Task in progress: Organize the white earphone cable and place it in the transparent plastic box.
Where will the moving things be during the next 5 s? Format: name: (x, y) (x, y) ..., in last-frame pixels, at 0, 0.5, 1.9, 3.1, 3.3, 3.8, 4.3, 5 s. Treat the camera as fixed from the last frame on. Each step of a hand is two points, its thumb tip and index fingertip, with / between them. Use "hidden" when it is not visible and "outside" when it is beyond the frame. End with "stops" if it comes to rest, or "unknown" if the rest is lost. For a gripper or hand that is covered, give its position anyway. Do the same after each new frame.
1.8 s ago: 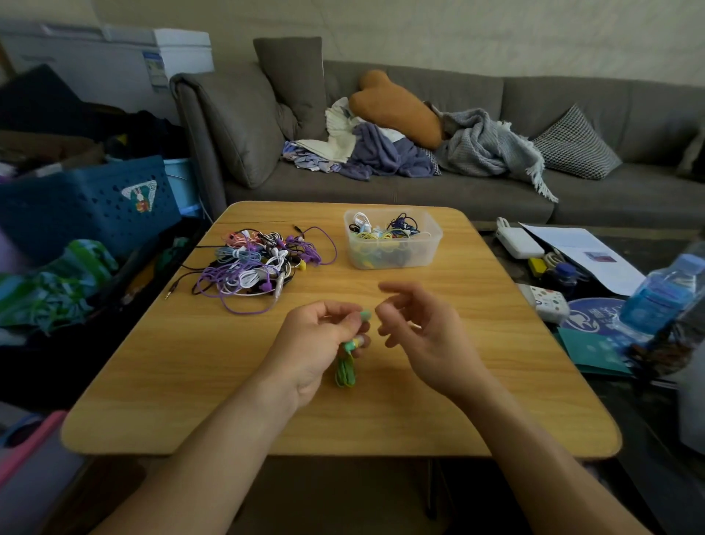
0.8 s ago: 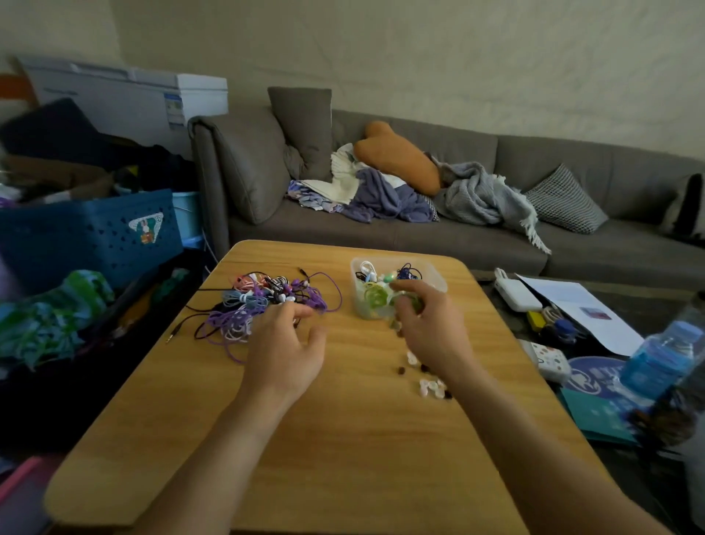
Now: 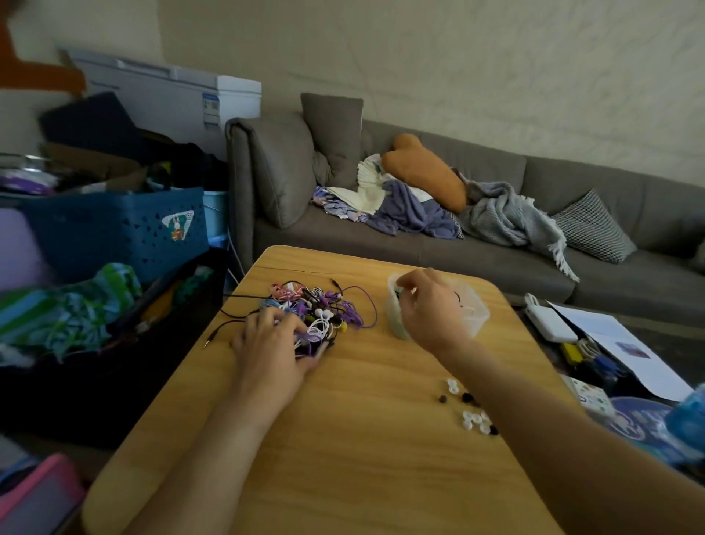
white earphones: (318, 329) (316, 334) (422, 411) (435, 428) (434, 429) (428, 434) (433, 429) (455, 409)
white silicone ear tip: hidden hidden hidden hidden hidden (488, 392) (464, 372) (451, 382)
left hand: (318, 353)/(307, 329) (296, 334)/(291, 332) (424, 401)/(418, 381) (428, 367)/(432, 367) (428, 372)/(435, 377) (430, 381)/(436, 378) (433, 372)/(439, 369) (432, 377)/(441, 378)
right hand: (401, 293)/(393, 288) (331, 325)/(337, 316) (421, 404)/(416, 381) (437, 370)/(444, 364) (476, 352)/(472, 355) (488, 385)/(485, 387) (466, 377)/(465, 364) (459, 387)/(450, 378)

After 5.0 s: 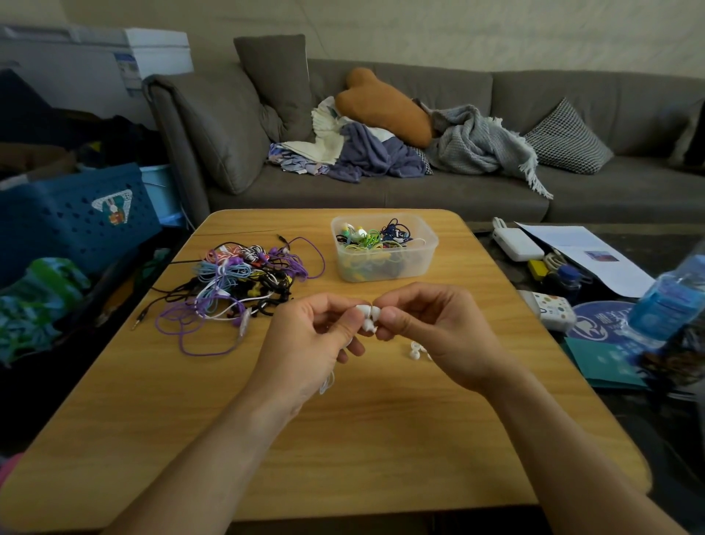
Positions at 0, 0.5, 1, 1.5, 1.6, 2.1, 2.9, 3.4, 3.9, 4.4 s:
white earphones: (350, 338) (334, 369) (331, 372) (337, 360) (340, 360) (346, 361) (343, 366) (348, 353) (353, 346) (369, 357)
white silicone ear tip: (376, 313) (369, 321) (362, 319) hidden hidden hidden hidden hidden hidden hidden
white silicone ear tip: hidden hidden hidden hidden hidden hidden (445, 313) (370, 302) (368, 296) (369, 296)
left hand: (359, 313)/(368, 311) (361, 325)/(363, 331) (357, 322)/(363, 322) (355, 311)/(362, 298) (359, 315)/(368, 297) (360, 311)/(367, 299) (361, 320)/(368, 311) (358, 307)/(359, 288) (358, 301)/(349, 277) (372, 302)/(372, 285)
right hand: (383, 317)/(375, 310) (378, 330)/(370, 321) (368, 321)/(365, 312) (365, 318)/(363, 304) (372, 315)/(366, 298) (439, 307)/(436, 308) (441, 297)/(441, 300) (377, 301)/(376, 287) (374, 288)/(375, 286) (378, 290)/(378, 292)

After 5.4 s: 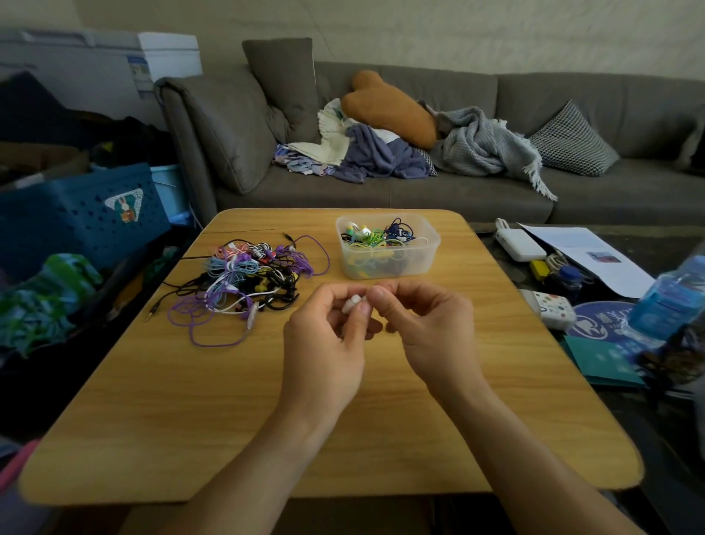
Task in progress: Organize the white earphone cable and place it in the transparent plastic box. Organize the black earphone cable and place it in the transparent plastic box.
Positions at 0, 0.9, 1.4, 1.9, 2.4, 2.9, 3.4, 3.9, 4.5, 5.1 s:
white earphones: (352, 306) (348, 347) (340, 310) (351, 305) (365, 308) (356, 321) (398, 205) (393, 219) (387, 235) (387, 235)
black ear-hook earphones: (284, 296) (284, 296) (284, 296) (284, 296) (284, 296) (284, 296) (284, 296) (284, 296) (291, 288) (346, 215)
white silicone ear tip: (360, 298) (352, 292) (355, 307) (369, 303) (376, 308) hidden hidden hidden hidden hidden
left hand: (365, 303)/(370, 289) (354, 293)/(353, 289) (353, 308)/(350, 303) (363, 303)/(363, 285) (368, 302)/(378, 296) (323, 287)/(323, 276) (273, 306)/(261, 272) (259, 294)/(252, 287) (214, 267)/(201, 268) (255, 296)/(246, 262)
right hand: (371, 292)/(372, 293) (375, 287)/(368, 288) (363, 307)/(361, 306) (370, 313)/(369, 297) (383, 320)/(387, 279) (347, 325)/(347, 286) (391, 207)/(388, 194) (350, 240)/(343, 229) (288, 287)/(292, 282) (363, 187)/(343, 198)

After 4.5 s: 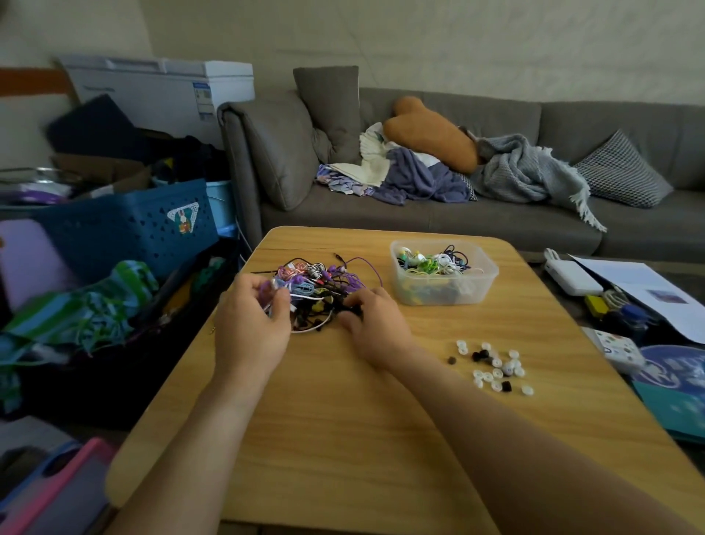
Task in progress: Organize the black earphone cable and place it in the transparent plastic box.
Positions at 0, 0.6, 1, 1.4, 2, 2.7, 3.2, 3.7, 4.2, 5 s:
black ear-hook earphones: (347, 310) (419, 244) (423, 282) (366, 334) (381, 322) (453, 294) (434, 310) (378, 378) (405, 393) (403, 372)
left hand: (283, 286)/(271, 287) (319, 317)/(311, 282) (353, 316)/(344, 295) (357, 347)/(366, 293) (363, 333)/(362, 315) (326, 319)/(314, 304) (410, 362)/(407, 356) (347, 342)/(361, 318) (408, 382)/(409, 382) (400, 354)/(413, 351)
right hand: (345, 308)/(347, 303) (438, 218)/(419, 228) (418, 238)/(416, 269) (346, 343)/(357, 337) (392, 314)/(382, 301) (472, 272)/(446, 271) (444, 286)/(419, 296) (385, 376)/(383, 386) (443, 358)/(437, 362) (475, 348)/(469, 349)

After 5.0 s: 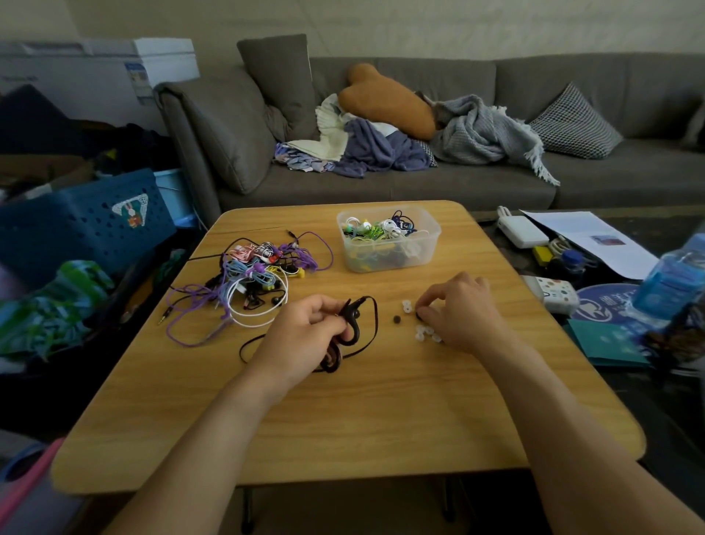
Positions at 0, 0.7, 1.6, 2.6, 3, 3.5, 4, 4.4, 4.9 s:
black ear-hook earphones: (343, 334) (343, 341) (322, 351) (322, 343) (322, 344) (323, 347) (325, 353) (320, 352) (327, 343)
black silicone ear tip: hidden hidden hidden (344, 310) (344, 310) (345, 318) (346, 332) (339, 332) (344, 304)
left hand: (340, 318)/(351, 313) (357, 314)/(353, 303) (325, 328)/(325, 291) (326, 312)/(336, 293) (331, 308)/(340, 289) (334, 316)/(341, 303) (332, 332)/(336, 328) (329, 328)/(329, 329) (336, 305)/(338, 293)
right hand: (418, 306)/(413, 307) (374, 296)/(372, 288) (338, 322)/(340, 312) (353, 317)/(347, 303) (350, 318)/(346, 304) (350, 330)/(350, 316) (349, 341)/(348, 329) (342, 329)/(335, 318) (347, 309)/(340, 296)

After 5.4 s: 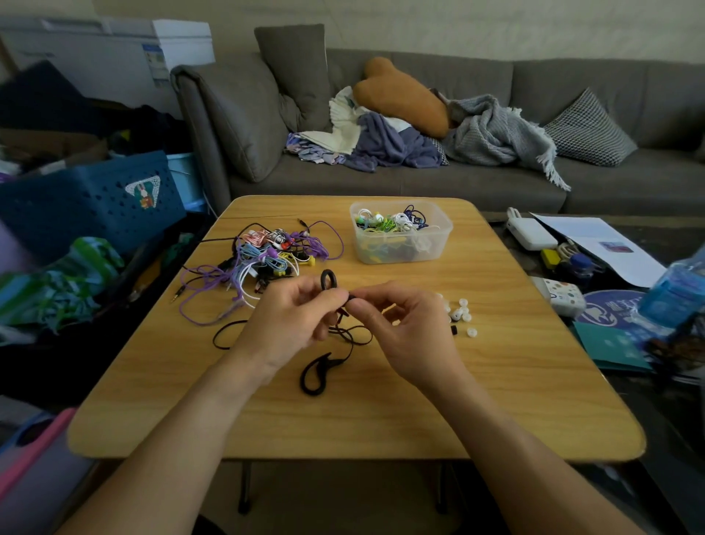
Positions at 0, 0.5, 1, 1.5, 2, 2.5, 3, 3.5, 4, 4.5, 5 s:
black ear-hook earphones: (333, 329) (312, 328) (338, 319) (343, 321) (332, 322) (339, 315) (348, 315) (353, 313) (350, 312) stops
black silicone ear tip: hidden (436, 307) (436, 307) (436, 307) (436, 307) (424, 285) (391, 292) (370, 308) (364, 313) (363, 314) (356, 316)
left hand: (344, 291)/(342, 304) (316, 281)/(302, 276) (344, 299)/(347, 306) (371, 336)/(369, 295) (324, 265)/(350, 290) (342, 303)/(352, 298) (349, 310)/(353, 299) (350, 310)/(357, 296) (347, 311)/(356, 300) (344, 314)/(353, 306) (340, 316)/(348, 308)
right hand: (349, 300)/(346, 290) (315, 369)/(312, 340) (355, 318)/(358, 309) (367, 300)/(365, 302) (442, 284)/(433, 282) (428, 282)/(422, 282) (398, 287)/(396, 288) (376, 305)/(373, 305) (372, 316)/(363, 308) (371, 316)/(358, 308) (362, 317)/(354, 307)

